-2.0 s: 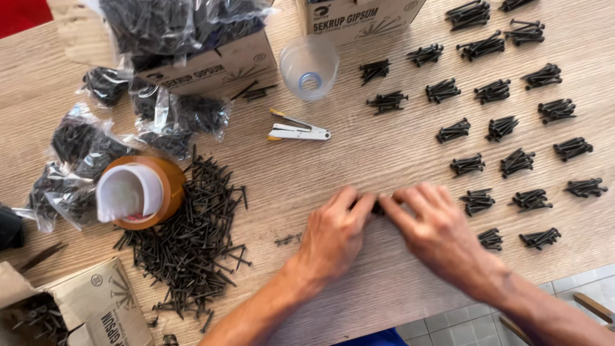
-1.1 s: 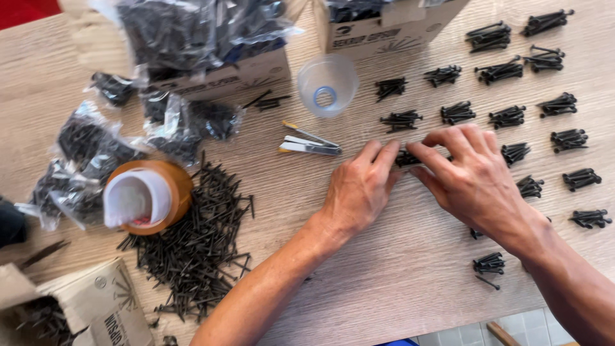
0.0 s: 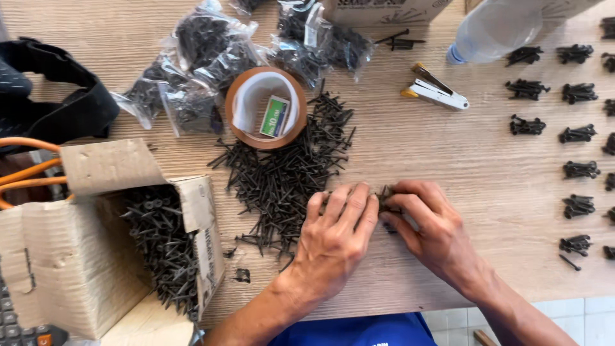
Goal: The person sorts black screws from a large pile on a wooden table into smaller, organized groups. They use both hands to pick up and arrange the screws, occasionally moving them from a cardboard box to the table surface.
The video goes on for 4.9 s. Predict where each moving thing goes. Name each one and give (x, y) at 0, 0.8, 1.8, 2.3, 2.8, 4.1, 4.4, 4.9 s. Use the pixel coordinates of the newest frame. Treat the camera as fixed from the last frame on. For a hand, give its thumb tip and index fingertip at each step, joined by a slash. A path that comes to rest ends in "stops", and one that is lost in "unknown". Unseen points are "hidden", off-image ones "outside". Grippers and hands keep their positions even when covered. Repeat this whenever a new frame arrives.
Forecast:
bunch of black screws: (386, 200) (422, 211) (431, 209) (448, 205) (456, 204) (446, 197) stops
left hand: (366, 216)/(373, 197) (390, 221)/(402, 209) (408, 230)/(415, 225) (405, 234)/(417, 227) (406, 231)/(418, 227) (373, 216)/(381, 208) (374, 221)/(376, 217) (374, 221)/(381, 219)
right hand: (386, 211)/(390, 204) (421, 223)/(429, 200) (429, 216)/(434, 200) (451, 210)/(455, 198) (458, 212)/(464, 199) (435, 223)/(394, 203) (408, 225)/(394, 214) (421, 238)/(424, 231)

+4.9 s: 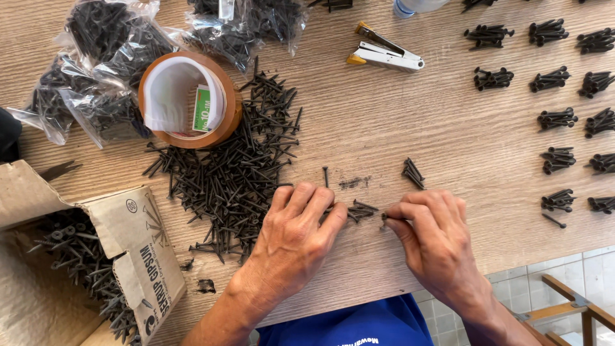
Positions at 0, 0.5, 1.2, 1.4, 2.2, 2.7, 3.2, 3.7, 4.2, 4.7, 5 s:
bunch of black screws: (413, 173) (413, 173) (413, 173) (413, 173) (407, 175) (471, 142) (488, 124) (496, 122) stops
left hand: (333, 209)/(340, 206) (343, 214)/(355, 205) (329, 224)/(322, 233) (333, 224)/(325, 228) (356, 224)/(355, 221) (444, 152)/(454, 141) (479, 142)/(475, 118) (482, 152)/(476, 120) (304, 239)/(292, 221) (310, 241)/(315, 216) (309, 245)/(316, 229)
right hand: (389, 219)/(391, 212) (416, 228)/(395, 219) (379, 234)/(372, 228) (365, 226)/(359, 220) (407, 186)/(410, 180) (486, 145)/(483, 147) (499, 130)/(500, 124) (494, 142)/(503, 127) (389, 201)/(340, 182) (343, 253)/(317, 233) (324, 221)/(311, 211)

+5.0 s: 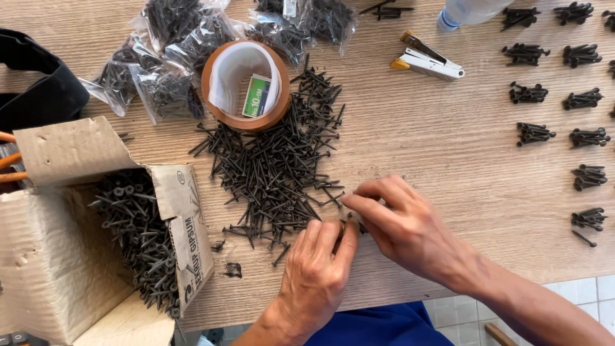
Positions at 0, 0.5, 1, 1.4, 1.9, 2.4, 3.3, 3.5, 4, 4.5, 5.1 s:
bunch of black screws: (352, 227) (358, 230) (355, 238) (354, 239) (357, 238) (356, 238) (356, 239) (355, 239) (354, 239) (354, 239) (346, 238)
left hand: (342, 234)/(350, 219) (341, 232)/(349, 206) (342, 241)/(348, 232) (338, 244)/(347, 230) (346, 244)/(349, 230) (347, 243)/(350, 230) (340, 242)/(348, 231) (339, 242)/(348, 232) (337, 245)/(347, 231) (338, 244)/(348, 232) (346, 244)/(334, 219)
right hand: (360, 211)/(348, 200) (365, 220)/(364, 209) (335, 195)/(333, 177) (368, 190)/(369, 183) (376, 206)/(374, 197) (405, 197)/(391, 189) (402, 187)/(405, 183) (386, 185)/(398, 165) (352, 177)/(352, 163) (372, 188)/(330, 179) (363, 239)/(345, 221)

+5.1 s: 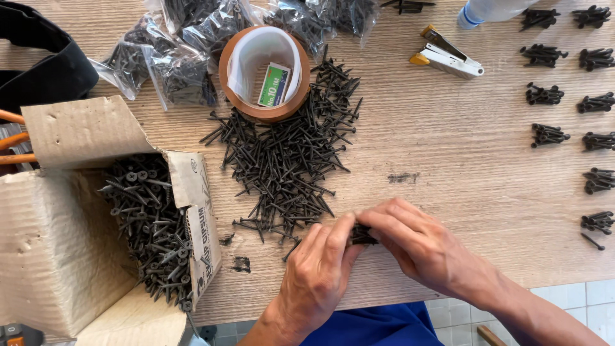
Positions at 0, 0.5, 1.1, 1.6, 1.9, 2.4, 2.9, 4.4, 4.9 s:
bunch of black screws: (360, 235) (371, 236) (521, 190) (539, 179) (542, 177) (549, 178) stops
bunch of black screws: hidden hidden hidden hidden hidden hidden hidden (410, 235) (394, 235)
left hand: (361, 241)/(350, 215) (352, 244)/(362, 218) (498, 193)/(508, 187) (536, 189)/(522, 169) (532, 206)/(529, 165) (385, 239)/(372, 223) (323, 219)/(307, 194) (392, 242)/(404, 224) (371, 234)/(388, 224)
right hand: (377, 237)/(359, 217) (377, 249)/(368, 225) (528, 198)/(522, 179) (542, 191)/(544, 162) (546, 196)/(554, 163) (398, 201)/(396, 190) (347, 188)/(343, 167) (442, 214)/(437, 207) (405, 257)/(399, 246)

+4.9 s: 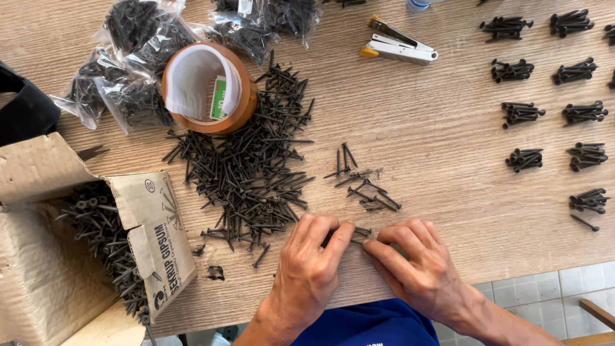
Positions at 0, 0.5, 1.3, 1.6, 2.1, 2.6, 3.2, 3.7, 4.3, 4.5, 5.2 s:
bunch of black screws: (359, 234) (363, 235) (361, 243) (359, 245) (357, 246) (356, 247) (358, 246) (359, 244) (359, 245) (375, 248) (523, 209)
left hand: (334, 235)/(351, 224) (351, 241)/(358, 232) (351, 253)/(357, 249) (350, 253)/(355, 249) (349, 254)/(353, 252) (347, 253)/(350, 254) (349, 255)/(353, 252) (348, 256)/(353, 251) (346, 248)/(349, 225) (358, 252)/(370, 234) (509, 249)/(523, 231)
right hand: (372, 255)/(367, 244) (396, 213)/(399, 208) (382, 189)/(386, 186) (370, 197)/(371, 182) (367, 200)/(357, 197) (351, 171)/(353, 169) (378, 195)/(356, 183) (362, 212)/(344, 188) (362, 260)/(355, 229) (383, 258)/(372, 237) (536, 219)/(528, 196)

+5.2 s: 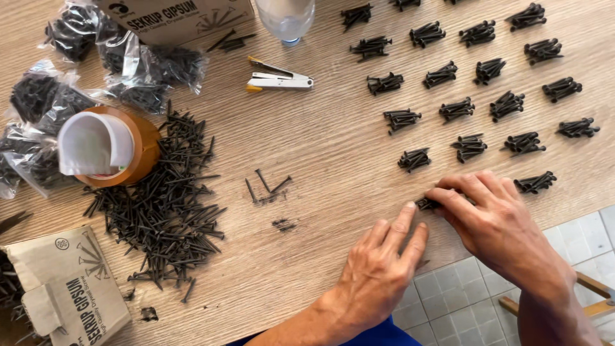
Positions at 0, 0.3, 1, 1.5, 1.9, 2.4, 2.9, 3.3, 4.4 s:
bunch of black screws: hidden hidden hidden hidden (250, 182) (257, 205) (265, 230) (265, 230) (272, 229)
left hand: (414, 244)/(423, 225) (414, 258)/(410, 234) (266, 274)/(263, 263) (215, 277)/(212, 270) (214, 276)/(210, 269) (202, 276)/(198, 271) (196, 281)/(194, 274) (228, 267)/(224, 255) (257, 247)/(263, 236)
right hand: (441, 210)/(430, 190) (436, 215)/(430, 190) (308, 213)/(296, 195) (306, 166)/(298, 162) (251, 190)/(256, 183) (228, 236)/(225, 226) (269, 186)/(262, 180) (283, 190)/(270, 182) (292, 226)/(279, 220)

